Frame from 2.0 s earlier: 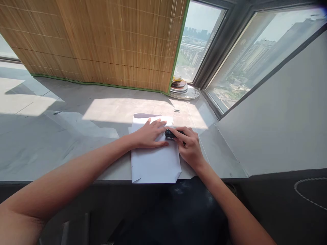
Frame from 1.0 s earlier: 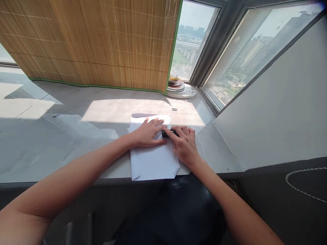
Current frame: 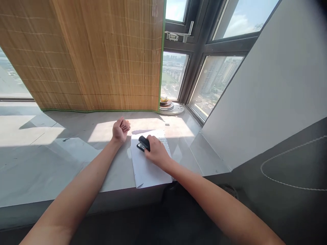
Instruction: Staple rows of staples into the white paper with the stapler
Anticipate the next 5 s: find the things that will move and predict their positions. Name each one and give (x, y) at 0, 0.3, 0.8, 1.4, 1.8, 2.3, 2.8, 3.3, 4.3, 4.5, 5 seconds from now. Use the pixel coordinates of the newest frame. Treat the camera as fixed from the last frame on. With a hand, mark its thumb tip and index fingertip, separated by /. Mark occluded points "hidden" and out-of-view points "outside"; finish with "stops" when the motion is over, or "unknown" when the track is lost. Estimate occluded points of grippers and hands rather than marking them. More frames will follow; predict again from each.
black stapler with orange button: (145, 144) (166, 144) (173, 148) (119, 152) (145, 152) (147, 152) (144, 148) (150, 147) (148, 146) (148, 147) (135, 147)
white paper: (151, 159) (173, 157) (178, 158) (122, 165) (148, 165) (152, 165) stops
left hand: (124, 115)/(121, 128) (127, 117)/(121, 128) (103, 113)/(103, 128) (78, 115)/(86, 128) (106, 115)/(103, 128) (139, 136)/(140, 141) (132, 146)/(137, 140) (139, 158)/(140, 144) (127, 153)/(132, 141) (126, 152)/(130, 140) (108, 146)/(117, 140)
right hand: (149, 148)/(147, 144) (167, 148)/(168, 145) (161, 132)/(160, 126) (113, 136)/(118, 125) (138, 136)/(142, 126) (148, 128)/(147, 130) (146, 156)/(147, 151) (155, 143)/(153, 139) (156, 141)/(158, 142) (151, 145)/(154, 141) (140, 150)/(136, 147)

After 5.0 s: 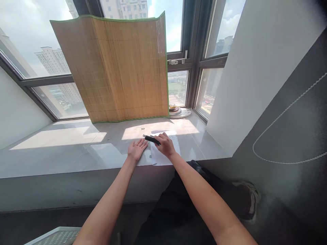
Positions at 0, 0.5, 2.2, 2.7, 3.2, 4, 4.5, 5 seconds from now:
black stapler with orange button: (153, 140) (149, 142) (165, 143) (165, 143) (165, 143) (161, 142) (161, 142) (170, 141)
pair of short staple strips: hidden hidden (174, 132) (182, 127) stops
left hand: (135, 141)/(140, 137) (138, 142)/(141, 137) (144, 130)/(145, 128) (142, 132)/(144, 133) (145, 135)/(148, 133) (154, 142)/(155, 141) (155, 142)/(156, 142) (157, 143)/(158, 143)
right hand: (156, 142)/(153, 139) (152, 144)/(147, 146) (176, 132)/(175, 132) (182, 127)/(183, 127) (182, 130)/(181, 129) (162, 144)/(161, 140) (162, 144)/(161, 141) (168, 141)/(167, 137)

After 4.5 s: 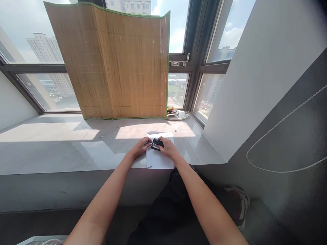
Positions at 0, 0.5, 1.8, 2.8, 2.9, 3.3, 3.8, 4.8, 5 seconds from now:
black stapler with orange button: (157, 144) (167, 143) (180, 142) (174, 141) (174, 142) (176, 140) (185, 138) (181, 143) (181, 143)
left hand: (150, 144)/(151, 143) (153, 145)/(154, 145) (164, 140)/(165, 137) (166, 154)/(172, 149) (166, 154)/(171, 149) (166, 153)/(172, 148) (166, 152)/(173, 146) (148, 124)/(146, 131) (136, 121)/(134, 130)
right hand: (158, 146)/(158, 142) (165, 144)/(163, 139) (178, 143)/(175, 138) (176, 142)/(169, 138) (176, 142)/(169, 139) (177, 142)/(170, 138) (185, 139)/(185, 132) (183, 130)/(181, 127) unknown

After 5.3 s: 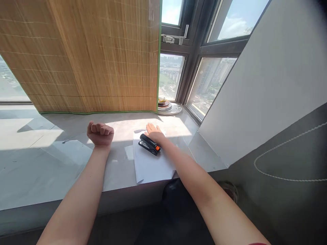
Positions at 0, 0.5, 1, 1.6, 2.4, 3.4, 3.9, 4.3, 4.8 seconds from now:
black stapler with orange button: (150, 144) (133, 149) (152, 146) (148, 145) (150, 148) (151, 146) (146, 143) (135, 151) (147, 149)
white paper: (153, 157) (135, 164) (152, 160) stops
left hand: (90, 119)/(95, 132) (89, 120)/(96, 134) (139, 128)/(137, 133) (136, 148)/(140, 142) (132, 148)/(137, 141) (124, 140)/(129, 138) (118, 145)/(124, 139) (119, 146)/(126, 139) (119, 143)/(119, 140)
right hand: (146, 133)/(145, 127) (131, 136)/(133, 126) (155, 127)/(154, 126) (151, 150)/(151, 147) (162, 141)/(158, 144) (159, 142)/(159, 142) (151, 148)/(147, 143) (137, 156)/(132, 157) (150, 153)/(150, 148)

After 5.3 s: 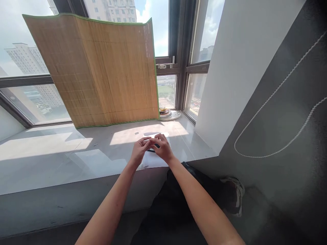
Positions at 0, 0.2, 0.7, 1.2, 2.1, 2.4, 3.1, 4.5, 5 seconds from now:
black stapler with orange button: (152, 147) (152, 147) (152, 147) (152, 147) (154, 147) (153, 147) (153, 147) (155, 152) (183, 144)
left hand: (151, 141)/(152, 139) (156, 143)/(155, 139) (138, 133)/(137, 131) (138, 138)/(138, 140) (142, 143)/(144, 145) (146, 146)/(147, 147) (146, 146)/(148, 147) (150, 152)/(148, 147) (154, 152)/(155, 147)
right hand: (151, 144)/(148, 141) (153, 144)/(149, 143) (177, 140)/(175, 139) (174, 132)/(172, 129) (153, 149)/(153, 143) (155, 149)/(153, 144) (155, 149)/(153, 144) (155, 154)/(150, 149) (183, 145)/(181, 140)

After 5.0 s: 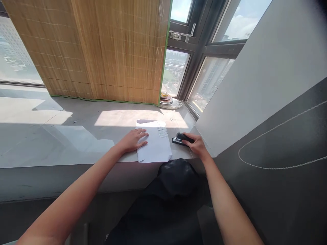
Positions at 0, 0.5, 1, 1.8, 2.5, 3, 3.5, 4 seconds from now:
black stapler with orange button: (183, 140) (173, 134) (169, 133) (168, 133) (175, 130) (159, 128) (168, 134) (174, 137)
white paper: (153, 143) (153, 142) (153, 142) (153, 142) (153, 142) (153, 142) (170, 143) (175, 143)
left hand: (147, 142)/(149, 136) (153, 145)/(157, 138) (160, 149)/(165, 138) (160, 149)/(166, 138) (160, 148)/(165, 138) (128, 120)/(130, 119) (128, 123)/(127, 123) (128, 123)/(127, 123)
right hand: (182, 139)/(181, 133) (171, 135)/(166, 128) (169, 132)/(163, 126) (170, 134)/(161, 128) (175, 129)/(172, 122) (161, 130)/(163, 127) (169, 137)/(169, 134) (169, 125)/(167, 122)

